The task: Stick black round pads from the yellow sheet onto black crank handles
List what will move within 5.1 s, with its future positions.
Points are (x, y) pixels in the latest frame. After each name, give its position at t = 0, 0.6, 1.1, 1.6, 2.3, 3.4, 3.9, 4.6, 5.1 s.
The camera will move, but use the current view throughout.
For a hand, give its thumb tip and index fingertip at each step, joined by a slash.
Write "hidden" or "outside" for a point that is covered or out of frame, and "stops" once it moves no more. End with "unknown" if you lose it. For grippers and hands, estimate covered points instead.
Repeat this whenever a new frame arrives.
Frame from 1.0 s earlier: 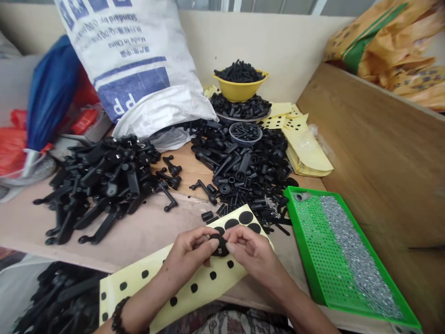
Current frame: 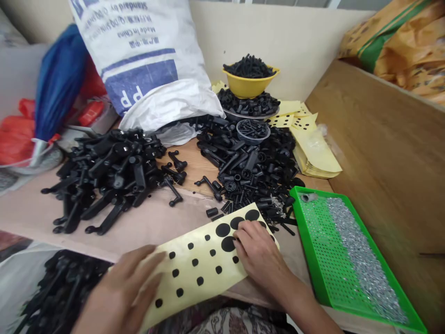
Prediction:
yellow sheet of black round pads: (193, 266) (193, 266) (193, 266) (193, 266) (193, 266) (193, 266) (193, 266) (204, 267) (204, 299)
black crank handle: (173, 191) (173, 191) (173, 191) (168, 188) (183, 214) stops
black round pad with centre hole: (228, 244) (228, 244) (226, 250) (228, 247) (241, 232) (275, 221) (274, 221) (277, 223) (283, 224)
left hand: (173, 275)/(184, 255) (221, 256)/(228, 247) (192, 238)/(200, 228) (176, 200)/(175, 197) (180, 223)/(185, 205) (206, 235)/(210, 228) (207, 232)/(209, 230) (216, 236)/(218, 221) (226, 250)/(221, 252)
right hand: (239, 238)/(233, 243) (239, 241)/(233, 246) (234, 251)/(236, 260) (238, 245)/(245, 254) (250, 231)/(255, 239) (283, 223)/(280, 223) (282, 223)/(279, 225) (286, 225)/(285, 229) (294, 228)/(290, 230)

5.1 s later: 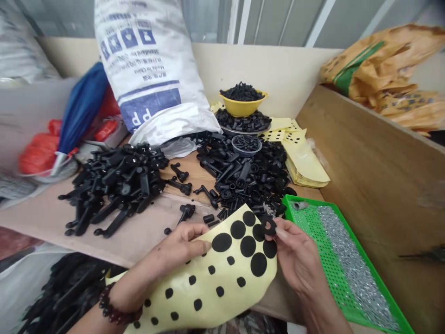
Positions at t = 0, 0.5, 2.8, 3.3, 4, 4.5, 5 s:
yellow sheet of black round pads: (196, 283) (196, 303) (198, 211) (223, 216) (254, 223) stops
black crank handle: (181, 218) (181, 218) (181, 218) (181, 218) (181, 218) (181, 208) (178, 220)
black round pad with centre hole: (268, 225) (269, 230) hidden hidden (206, 243) (211, 234) (211, 233)
left hand: (217, 246)/(214, 250) (222, 264)/(223, 262) (150, 253)/(156, 251) unknown

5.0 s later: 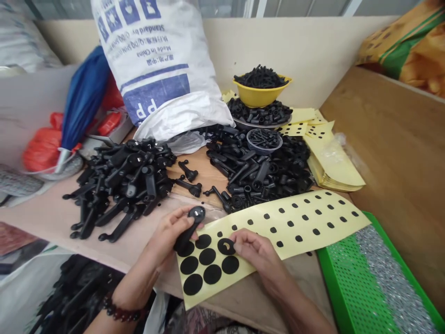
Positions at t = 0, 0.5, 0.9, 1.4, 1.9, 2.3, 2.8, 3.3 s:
black crank handle: (188, 229) (190, 226) (187, 208) (190, 216) (187, 223) stops
black round pad with centre hole: (226, 246) (228, 250) (230, 252) (233, 255) (237, 260) (226, 255) (223, 253) (221, 248)
left hand: (200, 218)/(199, 211) (198, 220)/(198, 207) (192, 212)/(194, 195) (188, 210)/(196, 201) (178, 212)/(183, 207) (197, 249)/(198, 250) (217, 257)/(213, 265) (219, 252)/(211, 258)
right hand: (233, 245)/(240, 252) (236, 249)/(244, 258) (238, 250)/(244, 259) (242, 253)/(245, 262) (246, 258)/(251, 269) (234, 253)/(240, 263) (232, 253)/(237, 262) (233, 247)/(231, 256)

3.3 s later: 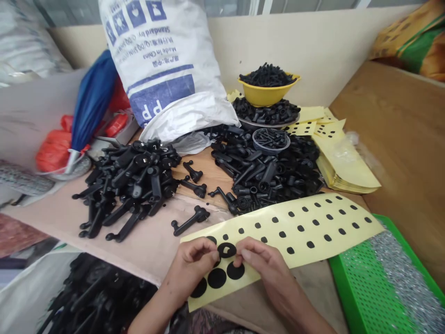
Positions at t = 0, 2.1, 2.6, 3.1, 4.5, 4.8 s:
black crank handle: (191, 221) (191, 221) (200, 228) (208, 251) (218, 258) (218, 260)
black round pad with centre hole: (227, 250) (237, 288) (244, 272) (251, 257) (230, 249) (230, 250)
left hand: (224, 254)/(217, 259) (234, 304)/(235, 305) (196, 239)/(202, 226) (212, 266)/(222, 238) (216, 248)/(227, 238) (220, 248)/(229, 240)

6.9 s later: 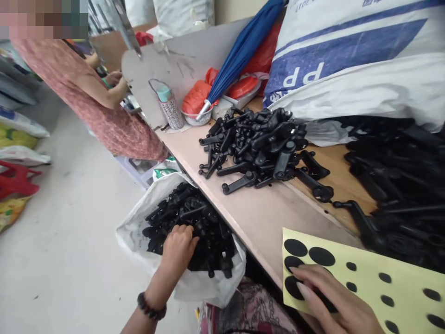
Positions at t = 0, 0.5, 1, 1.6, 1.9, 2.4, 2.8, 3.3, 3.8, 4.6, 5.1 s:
black crank handle with pad: hidden (221, 244) (244, 259) (286, 282) (312, 287) (347, 292) (382, 280) (393, 283) (407, 285) (394, 292) (367, 298)
left hand: (193, 236)/(194, 237) (211, 243)/(222, 242) (227, 253)/(241, 254) (265, 267)/(281, 271) (295, 271)/(307, 276) (332, 277)/(342, 282) (340, 259)/(384, 259) (355, 268)/(403, 263) (389, 279)/(418, 284) (392, 299)/(421, 287) (366, 313)/(388, 298)
right hand: (305, 290)/(291, 278) (302, 285)/(289, 275) (303, 287)/(289, 278) (313, 307)/(303, 278) (329, 307)/(317, 279) (352, 312)/(345, 279) (390, 301)/(392, 284) (404, 306)/(399, 282) (423, 311)/(381, 262) (409, 314)/(383, 270) (372, 309)/(360, 276)

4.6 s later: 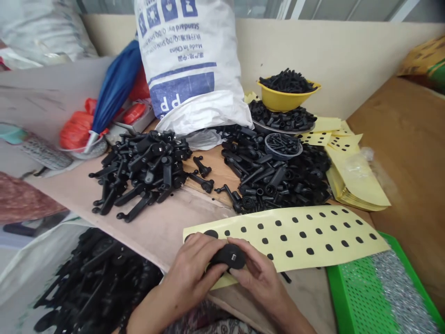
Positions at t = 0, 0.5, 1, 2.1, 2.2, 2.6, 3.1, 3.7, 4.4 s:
black crank handle with pad: (225, 257) (225, 268) (222, 273) (190, 247) (190, 247) (185, 246) (180, 245) (171, 244) (178, 247)
left hand: (224, 264)/(231, 247) (222, 282)/(231, 261) (222, 290)/(227, 263) (194, 243)/(192, 231) (194, 243)/(192, 231) (190, 242)/(187, 230) (182, 240)/(182, 228) (174, 238)/(173, 227) (180, 242)/(181, 228)
right hand: (231, 268)/(225, 243) (229, 274)/(226, 252) unknown

